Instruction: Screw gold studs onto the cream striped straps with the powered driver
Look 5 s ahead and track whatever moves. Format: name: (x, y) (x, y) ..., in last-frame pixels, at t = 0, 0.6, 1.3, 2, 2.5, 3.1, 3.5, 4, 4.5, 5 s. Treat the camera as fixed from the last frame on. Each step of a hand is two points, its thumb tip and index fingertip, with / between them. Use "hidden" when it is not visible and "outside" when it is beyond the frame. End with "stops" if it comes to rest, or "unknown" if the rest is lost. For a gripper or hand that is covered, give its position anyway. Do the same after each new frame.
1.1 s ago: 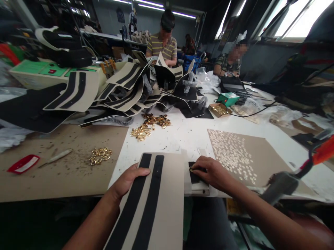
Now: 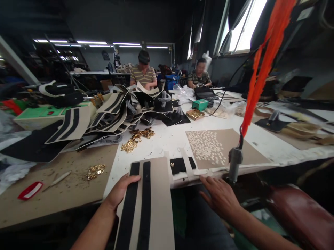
cream panel with black stripes: (146, 207) (161, 221) (179, 215) (176, 187) (177, 183) (176, 185) (175, 182) (176, 185) (175, 191) (177, 193)
left hand: (143, 177)/(147, 174) (149, 180)/(150, 178) (171, 195)/(174, 193) (169, 166)/(170, 165) (168, 164)/(170, 164) (167, 163)/(165, 155) (172, 166)/(173, 161) (172, 166)/(171, 162) (173, 169)/(171, 163) (174, 170)/(171, 164)
right hand: (203, 191)/(199, 180) (202, 193)/(201, 191) (178, 190)/(174, 190) (176, 163)/(175, 163) (175, 161)/(175, 164) (176, 162)/(176, 161) (177, 160)/(175, 157) (199, 158)/(198, 160) (201, 160)/(200, 163) (174, 162)/(175, 166)

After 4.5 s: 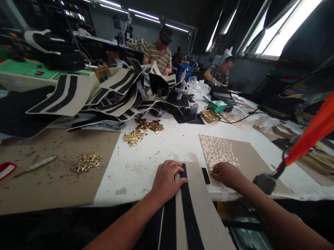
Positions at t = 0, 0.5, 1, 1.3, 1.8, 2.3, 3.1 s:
grey powered screwdriver: (264, 185) (264, 185) (264, 185) (264, 185) (264, 185) (245, 162) (211, 151)
right hand: (216, 175)/(214, 177) (191, 175)/(190, 179) (185, 174)/(188, 179) (185, 173)/(186, 174) (255, 196)/(272, 194) (234, 165)/(228, 160) (189, 157)/(193, 161)

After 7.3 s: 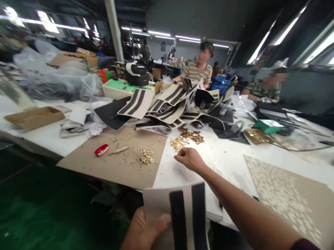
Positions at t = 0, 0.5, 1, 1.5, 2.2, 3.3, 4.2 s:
cream panel with black stripes: (177, 226) (202, 206) (201, 200) (200, 201) (201, 198) (217, 231) (249, 247)
gold stud: hidden (230, 188) (237, 190) (236, 189) (235, 189) (242, 193) hidden
small metal backing plate: hidden (203, 235) (199, 231) (198, 232) (199, 231) outside outside
left hand: (170, 216)/(175, 206) (202, 171)/(202, 167) (200, 170)/(202, 167) (199, 171)/(201, 168) (199, 170)/(201, 169) (213, 190)/(210, 183) (245, 206)/(238, 208)
right hand: (177, 157)/(180, 160) (232, 190)/(231, 193) (242, 194)/(239, 194) (238, 191)/(236, 195) (238, 188)/(233, 187) (265, 202)/(255, 191) (255, 207)/(250, 203)

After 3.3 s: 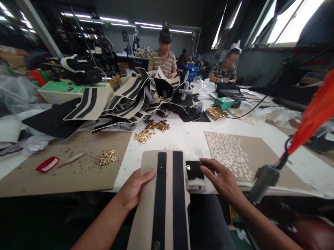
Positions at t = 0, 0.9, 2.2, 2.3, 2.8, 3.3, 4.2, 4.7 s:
cream panel with black stripes: (162, 205) (192, 207) (188, 194) (189, 195) (191, 190) (188, 193) (189, 198) (188, 198)
small metal backing plate: (157, 245) (193, 232) (191, 216) (192, 217) (191, 218) stops
left hand: (158, 173)/(162, 167) (191, 176)/(188, 179) (185, 166)/(181, 146) (187, 168)/(189, 155) (190, 168)/(190, 163) (188, 169)/(189, 164) (190, 172)/(188, 166) (190, 172)/(188, 166)
right hand: (202, 168)/(199, 161) (198, 174)/(197, 173) (194, 166)/(194, 164) (194, 166)/(194, 164) (223, 169)/(222, 164) (233, 176)/(231, 179) (221, 172)/(222, 176) (189, 164)/(191, 169)

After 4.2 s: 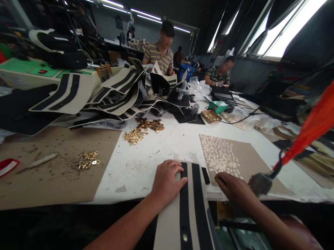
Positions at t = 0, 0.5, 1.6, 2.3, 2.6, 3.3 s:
grey powered screwdriver: (259, 185) (259, 185) (259, 185) (223, 150) (214, 150) (206, 148)
right hand: (216, 179)/(216, 183) (185, 171)/(186, 176) (258, 195)/(265, 191) (206, 152)/(207, 156) (193, 154)/(196, 159) (185, 157)/(189, 162)

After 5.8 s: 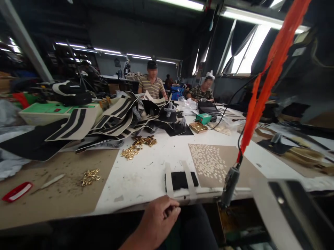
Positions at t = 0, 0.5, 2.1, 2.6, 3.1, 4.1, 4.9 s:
cream panel with black stripes: (117, 125) (117, 125) (117, 125) (117, 125) (122, 131) (172, 159) (172, 160)
left hand: (177, 208)/(179, 210) (167, 190)/(169, 185) (136, 187)/(136, 192) (153, 179)/(150, 184) unknown

